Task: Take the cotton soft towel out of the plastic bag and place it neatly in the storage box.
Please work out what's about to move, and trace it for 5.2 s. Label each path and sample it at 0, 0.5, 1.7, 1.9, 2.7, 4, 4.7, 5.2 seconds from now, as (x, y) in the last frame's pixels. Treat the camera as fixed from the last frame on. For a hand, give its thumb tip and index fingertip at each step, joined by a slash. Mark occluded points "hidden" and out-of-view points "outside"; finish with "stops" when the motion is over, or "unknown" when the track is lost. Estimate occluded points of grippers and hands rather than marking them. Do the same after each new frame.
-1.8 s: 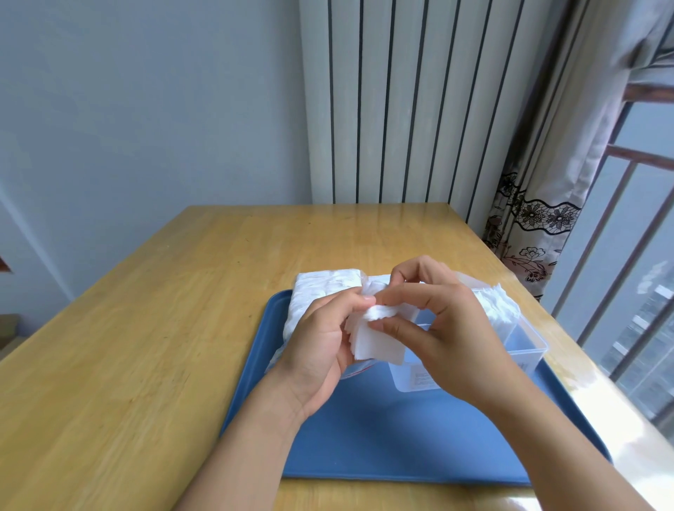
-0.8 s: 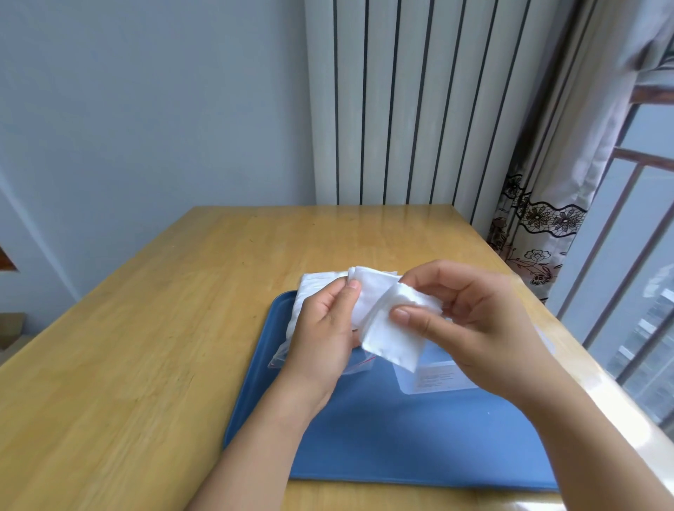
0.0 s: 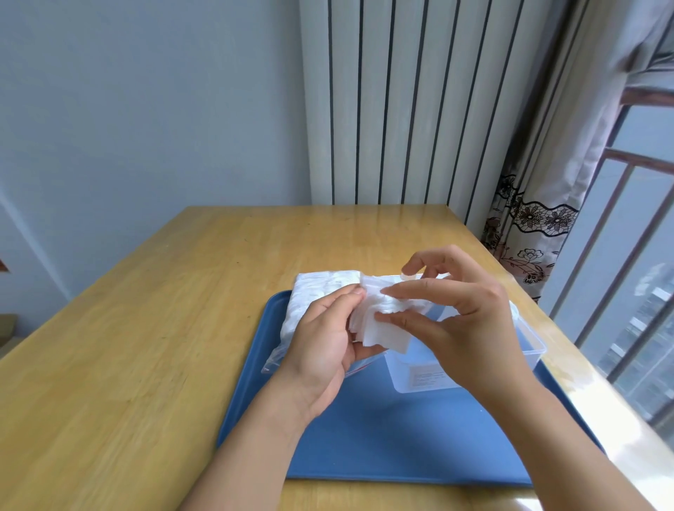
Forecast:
clear plastic bag of cotton towels: (307, 306) (307, 306) (307, 306) (307, 306) (307, 306) (307, 306) (330, 312) (335, 309)
stack of white cotton towels: (383, 314) (385, 320) (389, 322) (394, 327) (393, 312) (437, 328) (437, 328) hidden
left hand: (360, 291)/(386, 296) (358, 288)/(386, 302) (361, 282)/(387, 302) (359, 282)/(384, 304) (403, 307)/(419, 282) (376, 312)/(385, 299) (304, 334)/(321, 293) (329, 323)/(331, 296)
right hand: (384, 311)/(385, 292) (387, 319)/(396, 304) (385, 325)/(393, 310) (391, 324)/(395, 288) (404, 285)/(376, 257) (412, 283)/(432, 321) (343, 359)/(362, 336) (346, 325)/(352, 329)

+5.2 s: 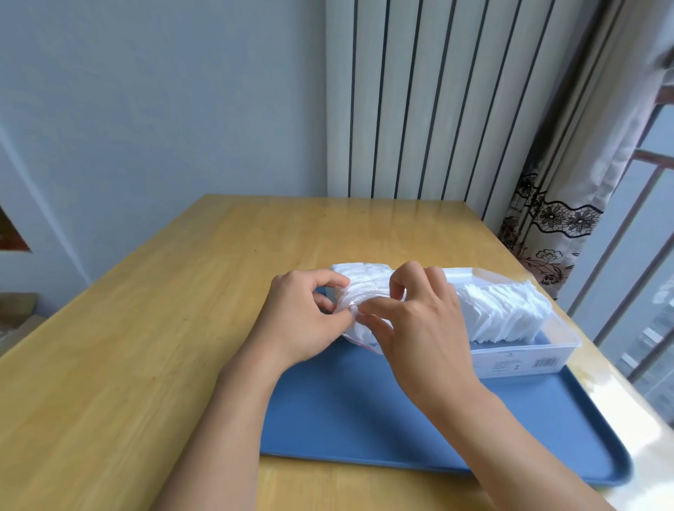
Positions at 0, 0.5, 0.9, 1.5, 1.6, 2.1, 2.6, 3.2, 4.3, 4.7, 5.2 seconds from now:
clear plastic bag of cotton towels: (360, 297) (360, 304) (358, 306) (357, 311) (356, 308) (350, 318) (332, 309) stops
stack of white cotton towels: hidden hidden hidden (361, 317) (361, 318) (397, 278) (391, 282) (405, 292) (395, 287) (400, 287) (407, 286)
left hand: (350, 312)/(352, 286) (342, 319)/(356, 286) (331, 314)/(355, 281) (335, 311)/(353, 302) (351, 315)/(359, 302) (326, 302)/(329, 291) (381, 266)/(391, 262) (399, 272)/(419, 258) (367, 262)/(402, 260) (372, 265)/(407, 265) (395, 285)/(409, 254)
right hand: (367, 315)/(373, 319) (365, 323)/(374, 297) (364, 335)/(367, 304) (364, 339)/(352, 309) (371, 341)/(351, 316) (390, 280)/(397, 269) (383, 301)/(409, 244) (403, 300)/(407, 232) (408, 287)/(411, 281) (417, 283)/(417, 277) (407, 302)/(419, 266)

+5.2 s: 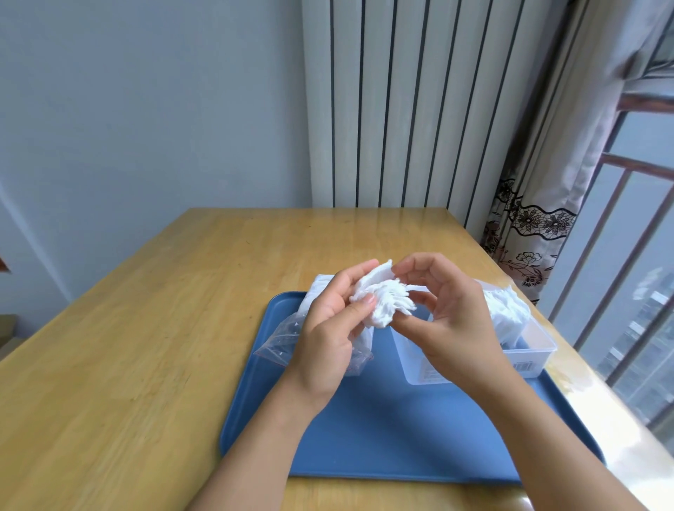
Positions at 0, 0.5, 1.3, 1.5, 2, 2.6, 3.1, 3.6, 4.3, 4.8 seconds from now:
clear plastic bag of cotton towels: (299, 327) (299, 327) (299, 327) (299, 327) (299, 327) (299, 327) (299, 327) (299, 327) (345, 310) (357, 319)
stack of white cotton towels: (383, 296) (376, 294) (383, 312) (391, 318) (445, 278) (435, 318) (439, 312) (443, 305) hidden hidden
left hand: (370, 296)/(384, 264) (352, 282)/(375, 269) (384, 294)/(386, 272) (385, 306)/(376, 258) (442, 373)/(441, 349) (430, 367)/(421, 380) (429, 370)/(430, 363) (372, 347)/(403, 319) (325, 286)/(331, 294) (342, 288)/(348, 307)
right hand: (383, 312)/(393, 277) (381, 300)/(391, 285) (386, 298)/(368, 265) (377, 306)/(365, 299) (445, 275)/(457, 285) (450, 314)/(465, 312) (413, 321)/(422, 346) (414, 317)/(435, 347) (394, 342)/(370, 310) (382, 340)/(374, 315)

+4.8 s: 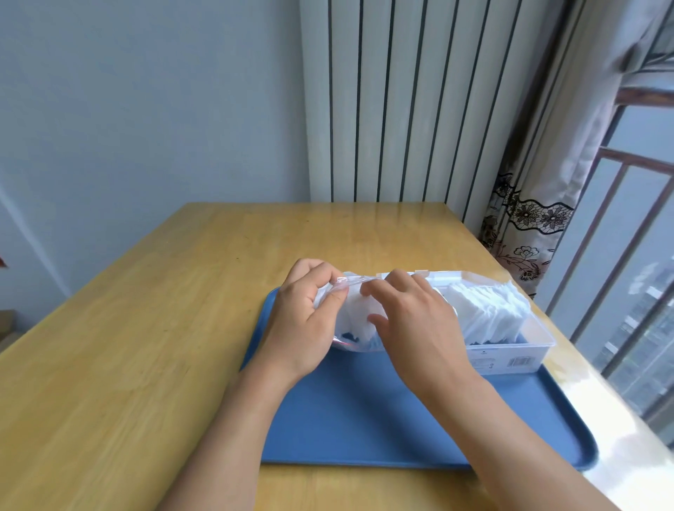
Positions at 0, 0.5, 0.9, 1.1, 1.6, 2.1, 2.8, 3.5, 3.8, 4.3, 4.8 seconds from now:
clear plastic bag of cotton towels: (355, 310) (354, 310) (347, 309) (336, 294) (323, 311) stops
stack of white cotton towels: hidden hidden (365, 326) (361, 321) (379, 289) (358, 282) (398, 306) (419, 298) (423, 322) (415, 313) (413, 313)
left hand: (340, 280)/(346, 298) (341, 280)/(348, 292) (330, 323)/(341, 296) (320, 313)/(327, 295) (385, 285)/(372, 244) (350, 276)/(342, 250) (400, 308)/(371, 258) (424, 350)/(414, 351) (428, 362)/(410, 364) (431, 362)/(413, 325) (439, 358)/(421, 338)
right hand: (380, 333)/(372, 307) (384, 339)/(369, 312) (373, 332)/(354, 303) (364, 332)/(359, 306) (384, 311)/(368, 255) (398, 258)/(391, 252) (390, 298)/(391, 292) (413, 286)/(430, 306) (418, 314)/(444, 322) (424, 287)/(425, 309) (406, 314)/(426, 336)

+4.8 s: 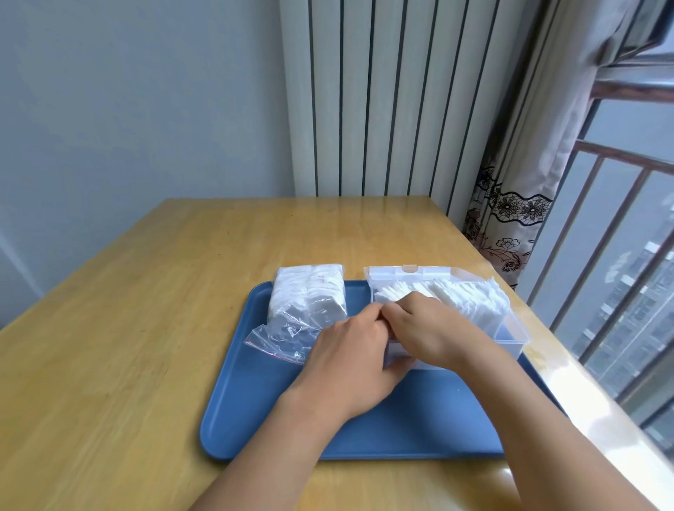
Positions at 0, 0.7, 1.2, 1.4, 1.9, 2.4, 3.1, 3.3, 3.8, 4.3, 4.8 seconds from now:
clear plastic bag of cotton towels: (302, 308) (312, 304) (316, 300) (319, 291) (303, 310) (305, 313) (306, 319) (305, 318) (293, 313) stops
stack of white cotton towels: hidden hidden hidden hidden hidden hidden hidden (330, 324) (369, 263) (336, 270) (347, 280)
left hand: (422, 349)/(405, 331) (310, 346)/(309, 269) (308, 344)/(290, 320) (294, 296)/(290, 296) (287, 263)/(274, 255) (290, 285)/(296, 282) (305, 292)/(295, 276) (297, 289)/(284, 278) (386, 284)/(360, 238) (369, 271)/(347, 250) (380, 291)/(343, 267)
right hand: (390, 306)/(410, 328) (323, 373)/(293, 379) (319, 345)/(323, 352) (338, 341)/(321, 334) (326, 333)/(301, 293) (325, 337)/(321, 335) (304, 347)/(313, 338) (330, 343)/(339, 327) (377, 278)/(364, 243) (358, 274)/(332, 262) (378, 255)/(343, 237)

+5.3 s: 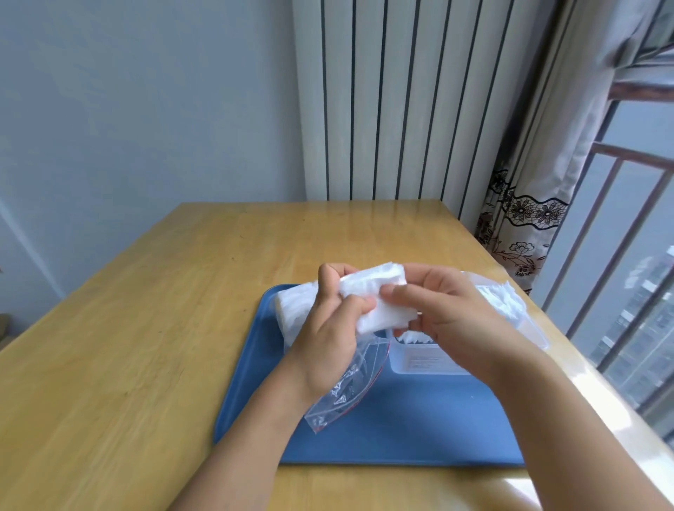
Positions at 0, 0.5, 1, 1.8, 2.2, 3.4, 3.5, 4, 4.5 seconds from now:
clear plastic bag of cotton towels: (301, 321) (301, 321) (301, 321) (301, 321) (301, 321) (301, 321) (301, 321) (301, 321) (316, 329)
clear plastic storage box: (458, 339) (458, 339) (468, 339) (457, 332) (458, 331) (458, 333) (455, 331) (443, 325) (443, 325)
stack of white cotton towels: (377, 298) (407, 289) (409, 307) (412, 322) (404, 328) (405, 314) stops
left hand: (373, 301)/(363, 285) (413, 355)/(410, 350) (420, 377)/(421, 372) (436, 376)/(402, 360) (436, 382)/(407, 366) (438, 365)/(417, 296) (437, 354)/(406, 281) (441, 344)/(414, 275) (317, 304)/(303, 277)
right hand: (382, 287)/(365, 288) (414, 279)/(414, 302) (398, 305)/(424, 312) (397, 307)/(425, 321) (406, 323)/(419, 336) (461, 317)/(441, 258) (441, 311)/(435, 265) (410, 282)/(429, 254) (345, 361)/(352, 371)

